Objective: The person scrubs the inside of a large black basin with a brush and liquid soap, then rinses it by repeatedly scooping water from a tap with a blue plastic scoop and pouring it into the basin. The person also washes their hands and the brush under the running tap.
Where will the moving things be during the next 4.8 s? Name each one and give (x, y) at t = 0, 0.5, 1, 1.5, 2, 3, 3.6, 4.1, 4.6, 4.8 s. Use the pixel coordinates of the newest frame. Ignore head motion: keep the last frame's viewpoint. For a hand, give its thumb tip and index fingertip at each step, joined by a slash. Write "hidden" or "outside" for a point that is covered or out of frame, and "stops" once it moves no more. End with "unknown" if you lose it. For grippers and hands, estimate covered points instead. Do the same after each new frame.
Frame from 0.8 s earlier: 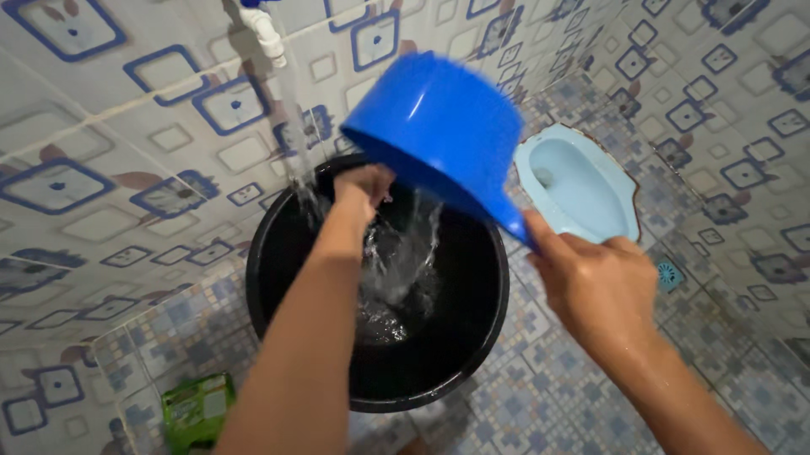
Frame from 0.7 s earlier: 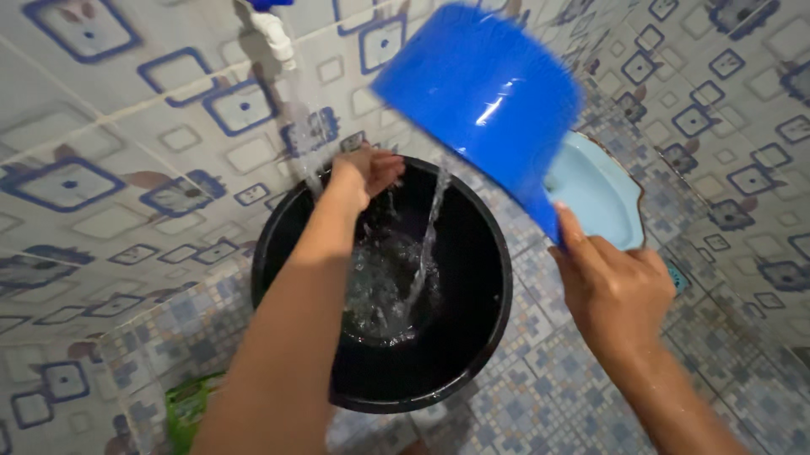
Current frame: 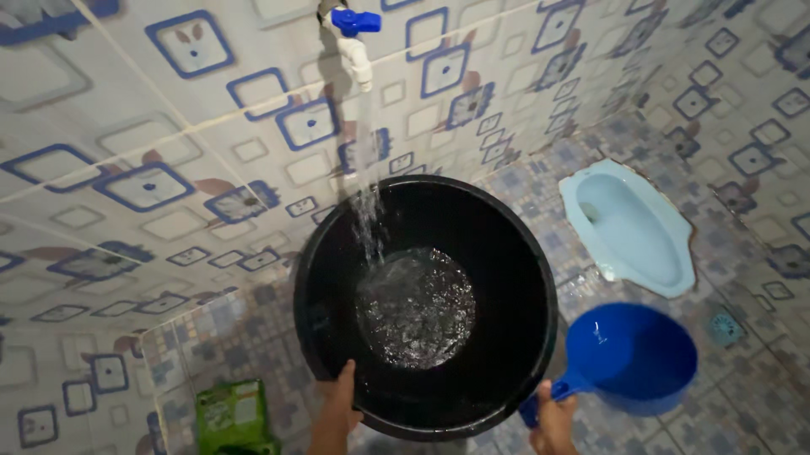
blue plastic scoop: (628, 358) (619, 315) (479, 302) (421, 330) (357, 305) stops
large black basin: (425, 307) (431, 299) (432, 303) (433, 287) (422, 261) stops
left hand: (349, 360)/(330, 378) (382, 411)/(365, 364) (359, 374)/(318, 364) (366, 355)/(341, 341) (323, 34)/(331, 22) (321, 37)/(329, 38) (314, 27)/(339, 36) (319, 42)/(350, 31) (318, 51)/(352, 28) (319, 46)/(353, 10)
right hand: (541, 375)/(554, 372) (542, 351)/(549, 349) (481, 380)/(493, 369) (439, 359)/(445, 347) (366, 17)/(373, 17) (353, 43)/(360, 44) (357, 37)/(360, 41) (352, 39)/(354, 36) (352, 39)/(356, 38) (358, 45)/(363, 40)

